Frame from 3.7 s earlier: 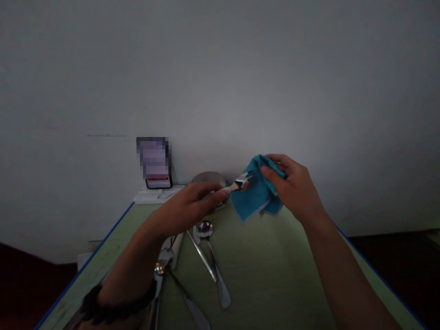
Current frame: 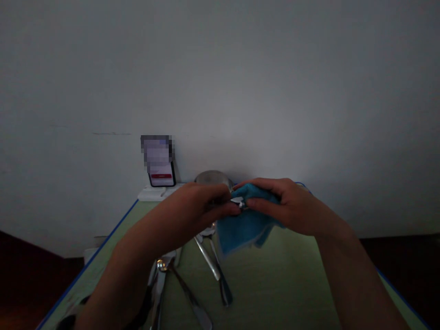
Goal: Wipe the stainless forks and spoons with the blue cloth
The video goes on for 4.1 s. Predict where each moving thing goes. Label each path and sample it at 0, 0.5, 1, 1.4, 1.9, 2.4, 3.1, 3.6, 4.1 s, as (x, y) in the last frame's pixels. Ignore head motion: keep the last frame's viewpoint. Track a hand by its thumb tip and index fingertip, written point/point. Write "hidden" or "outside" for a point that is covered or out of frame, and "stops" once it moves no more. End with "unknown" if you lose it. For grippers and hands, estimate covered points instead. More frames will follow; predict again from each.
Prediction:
small steel fork with white handle: (232, 203) (231, 201) (228, 203) (226, 197) (225, 192) (227, 191) (232, 190) stops
blue cloth: (246, 222) (246, 222) (259, 210) (251, 192) (250, 202) (251, 204) (248, 210) (255, 213) (256, 204)
left hand: (239, 210)/(228, 214) (238, 209)/(226, 213) (232, 213)/(223, 217) (230, 204)/(222, 210) (232, 200)/(222, 206) (232, 197)/(224, 202) (237, 197)/(229, 201) (235, 196)/(229, 202) (232, 191)/(226, 200)
right hand: (249, 202)/(234, 194) (249, 199)/(231, 187) (262, 189)/(248, 178) (259, 181)/(245, 170) (257, 178)/(243, 185) (251, 184)/(246, 197) (246, 193)/(235, 186) (256, 190)/(245, 189) (260, 169)/(246, 172)

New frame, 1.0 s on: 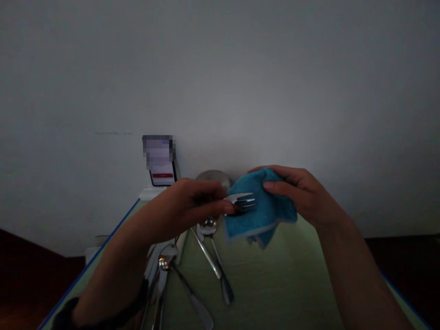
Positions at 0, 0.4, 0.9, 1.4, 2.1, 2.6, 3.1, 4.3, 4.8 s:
small steel fork with white handle: (230, 200) (228, 193) (227, 189) (228, 188) (233, 186) (233, 187) (234, 183) (228, 176) (211, 178)
blue cloth: (261, 206) (253, 189) (253, 198) (253, 201) (250, 206) (258, 210) (258, 201) (253, 180) (241, 179)
left hand: (234, 209)/(225, 214) (232, 201)/(224, 207) (234, 196)/(224, 203) (234, 193)/(225, 199) (239, 194)/(230, 198) (237, 193)/(231, 199) (234, 188)/(228, 197) (232, 187)/(232, 197) (214, 166)/(208, 143)
right hand: (264, 185)/(250, 175) (261, 177)/(247, 166) (260, 174)/(245, 181) (253, 180)/(248, 194) (248, 189)/(236, 183) (259, 186)/(247, 186) (263, 165)/(248, 169) (260, 154)/(249, 158) (249, 157)/(240, 157)

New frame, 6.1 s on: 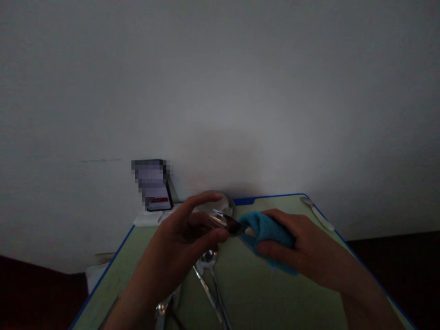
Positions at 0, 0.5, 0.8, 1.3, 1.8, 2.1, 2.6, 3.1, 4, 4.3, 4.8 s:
small steel fork with white handle: (241, 228) (260, 234) (237, 235) (255, 268) (232, 230) (240, 234) (252, 246) (259, 243) (249, 236) (247, 237) (251, 254)
blue cloth: (266, 237) (284, 216) (258, 241) (269, 212) (253, 255) (259, 257) (278, 268) (289, 256) (273, 274) (273, 272) (292, 278)
left hand: (226, 231)/(220, 206) (228, 249)/(238, 252) (234, 243)/(236, 232) (233, 262)/(237, 247) (234, 241)/(235, 228) (243, 244)/(246, 232) (243, 246)/(243, 231) (232, 246)/(231, 242) (244, 239)/(250, 234) (250, 245)/(250, 240) (233, 245)/(232, 245)
right hand: (256, 248)/(254, 233) (279, 230)/(267, 200) (255, 295)/(248, 209) (289, 203)/(283, 202) (246, 250)/(241, 227) (244, 267)/(243, 246) (267, 272)/(260, 259) (282, 261)/(268, 241) (257, 263)/(259, 254) (254, 260)/(260, 257) (272, 278)/(264, 257)

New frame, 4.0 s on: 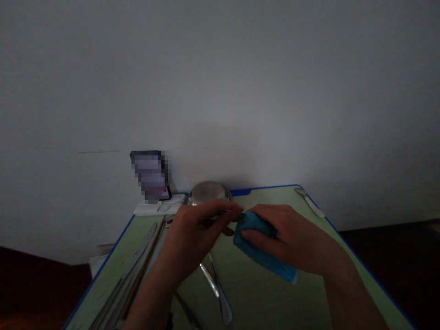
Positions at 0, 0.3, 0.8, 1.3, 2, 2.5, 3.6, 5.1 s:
small steel fork with white handle: (239, 214) (238, 215) (241, 229) (238, 231) (239, 236) (243, 241) (246, 228) (233, 237)
blue cloth: (260, 244) (260, 243) (276, 247) (263, 250) (280, 253) (280, 252) (284, 248) (266, 253)
left hand: (235, 215)/(241, 212) (240, 221)/(241, 217) (225, 221)/(225, 223) (233, 231)/(234, 237) (219, 232)/(220, 237) (232, 243)/(227, 245) (228, 243)/(231, 213) (241, 252)/(245, 229)
right hand: (246, 234)/(248, 229) (244, 234)/(250, 233) (259, 247)/(254, 233) (247, 248)/(248, 241) (262, 260)/(257, 243) (258, 254)/(266, 248) (263, 234)/(270, 241) (247, 240)/(248, 241)

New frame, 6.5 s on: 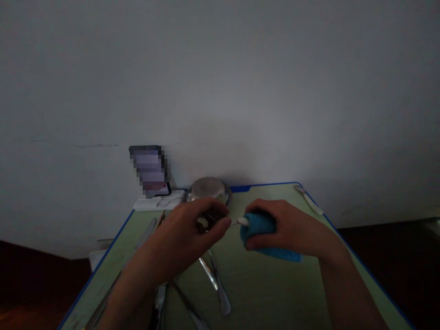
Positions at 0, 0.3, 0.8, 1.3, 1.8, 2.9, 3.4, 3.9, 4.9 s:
small steel fork with white handle: (240, 221) (243, 220) (241, 224) (223, 202) (232, 217) (241, 225) (239, 233) (240, 231) (238, 202)
blue cloth: (264, 235) (263, 235) (265, 213) (246, 226) (247, 205) (266, 248) (261, 246) (266, 247) (273, 237)
left hand: (230, 223)/(228, 217) (230, 220)/(234, 204) (233, 213)/(233, 209) (225, 200)/(222, 198) (226, 203)/(225, 203) (239, 223)/(226, 244) (241, 234)/(234, 253) (220, 228)/(218, 243) (208, 232)/(209, 200)
right hand: (248, 249)/(245, 220) (245, 247)/(243, 222) (253, 198)/(263, 186) (244, 268)/(231, 201) (258, 201)/(253, 191) (247, 236)/(258, 240) (246, 239)/(254, 241) (252, 249)/(259, 243) (268, 211)/(262, 226)

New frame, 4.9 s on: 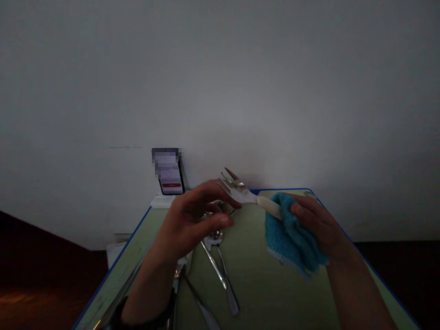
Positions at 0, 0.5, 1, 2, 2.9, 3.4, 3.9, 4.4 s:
small steel fork with white handle: (258, 200) (249, 211) (246, 219) (245, 224) (259, 226) (249, 226) (253, 226) (249, 227)
blue cloth: (291, 234) (280, 240) (267, 241) (270, 256) (282, 251) (270, 250) (276, 257) (273, 258)
left hand: (233, 224)/(235, 196) (241, 219)/(229, 201) (245, 214)/(237, 205) (242, 210)/(235, 204) (244, 230)/(241, 214) (245, 213)/(240, 228) (242, 242)/(248, 213) (246, 221)/(236, 231)
right hand: (287, 209)/(279, 224) (268, 226)/(266, 230) (254, 237)/(260, 230) (251, 251)/(259, 246) (264, 249)/(270, 240) (255, 244)/(260, 235) (256, 250)/(259, 239) (255, 254)/(262, 245)

